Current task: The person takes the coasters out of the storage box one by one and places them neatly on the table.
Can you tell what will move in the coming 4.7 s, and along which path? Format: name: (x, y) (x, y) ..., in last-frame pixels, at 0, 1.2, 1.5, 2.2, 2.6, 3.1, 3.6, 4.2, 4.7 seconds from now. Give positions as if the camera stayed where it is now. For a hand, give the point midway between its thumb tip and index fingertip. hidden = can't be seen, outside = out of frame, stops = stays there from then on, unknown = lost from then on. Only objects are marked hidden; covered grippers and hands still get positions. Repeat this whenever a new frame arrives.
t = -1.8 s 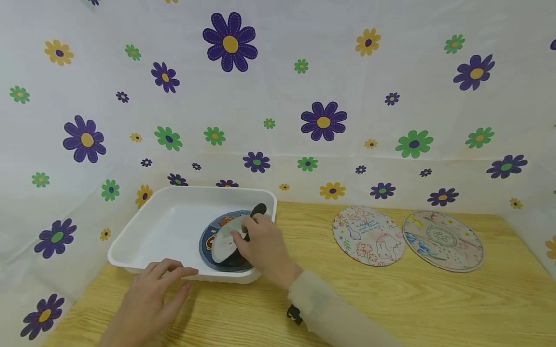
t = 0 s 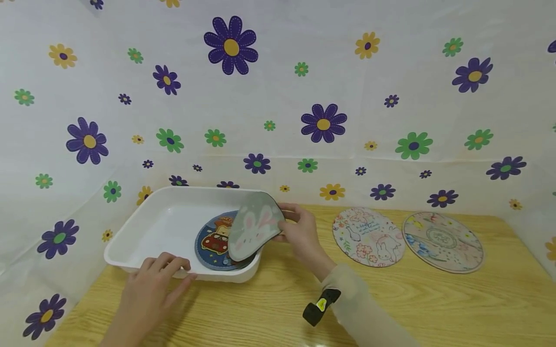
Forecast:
green bunny coaster: (255, 226) (257, 222) (261, 220) (270, 216) (281, 214) (293, 212) (301, 212) (304, 217) (304, 219)
right hand: (270, 212) (275, 209) (279, 207) (291, 205) (301, 205) (312, 204) (321, 204) (323, 208) (321, 210)

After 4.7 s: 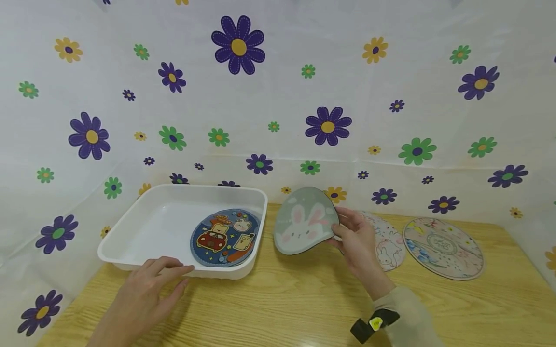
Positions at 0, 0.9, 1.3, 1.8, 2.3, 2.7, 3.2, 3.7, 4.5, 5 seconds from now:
green bunny coaster: (305, 221) (299, 223) (298, 226) (297, 232) stops
right hand: (323, 213) (315, 215) (314, 217) (314, 219) (314, 221) (315, 221) (315, 220) (316, 217) (320, 222) (321, 223)

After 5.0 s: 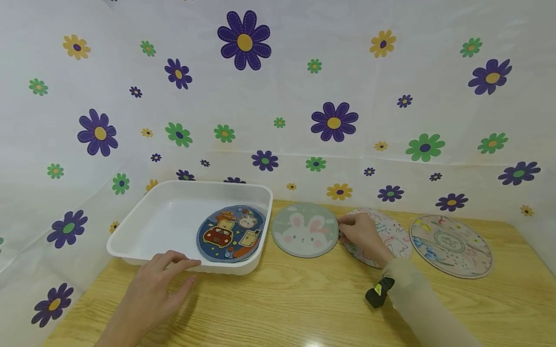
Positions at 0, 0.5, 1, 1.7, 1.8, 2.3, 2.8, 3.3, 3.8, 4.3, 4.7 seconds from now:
right hand: (326, 220) (327, 220) (327, 220) (323, 226) (323, 228) (330, 236) (332, 245) (325, 250) (325, 254) stops

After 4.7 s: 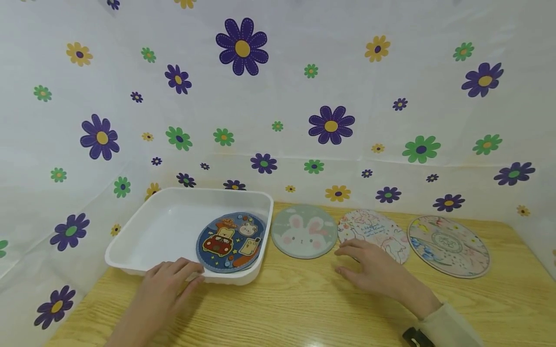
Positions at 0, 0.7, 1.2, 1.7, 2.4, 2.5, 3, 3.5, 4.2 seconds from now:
left hand: (200, 269) (201, 285) (202, 292) (199, 290) (203, 280) (205, 283) stops
right hand: (324, 256) (320, 257) (305, 251) (299, 251) (292, 247) (289, 245) (272, 244) (258, 242) (235, 249)

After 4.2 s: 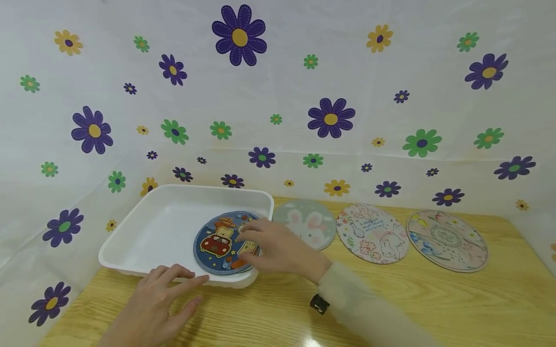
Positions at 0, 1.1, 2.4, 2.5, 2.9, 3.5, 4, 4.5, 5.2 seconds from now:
blue cartoon coaster: (228, 243) (229, 241) (228, 235) (228, 236) (227, 234) (228, 236) (229, 235) (230, 233) (242, 231)
right hand: (233, 245) (222, 261) (217, 241) (217, 240) (215, 240) (227, 233) (226, 221) (230, 212) (256, 206)

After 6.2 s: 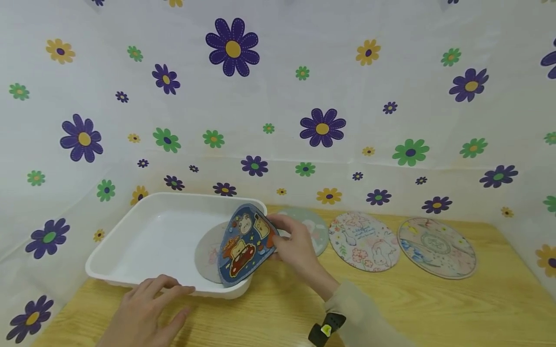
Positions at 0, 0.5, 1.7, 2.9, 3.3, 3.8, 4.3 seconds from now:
blue cartoon coaster: (247, 244) (253, 241) (265, 239) (282, 240) (288, 243) (295, 245) (308, 250)
right hand: (261, 223) (271, 222) (286, 222) (305, 224) (312, 226) (319, 228) (330, 230)

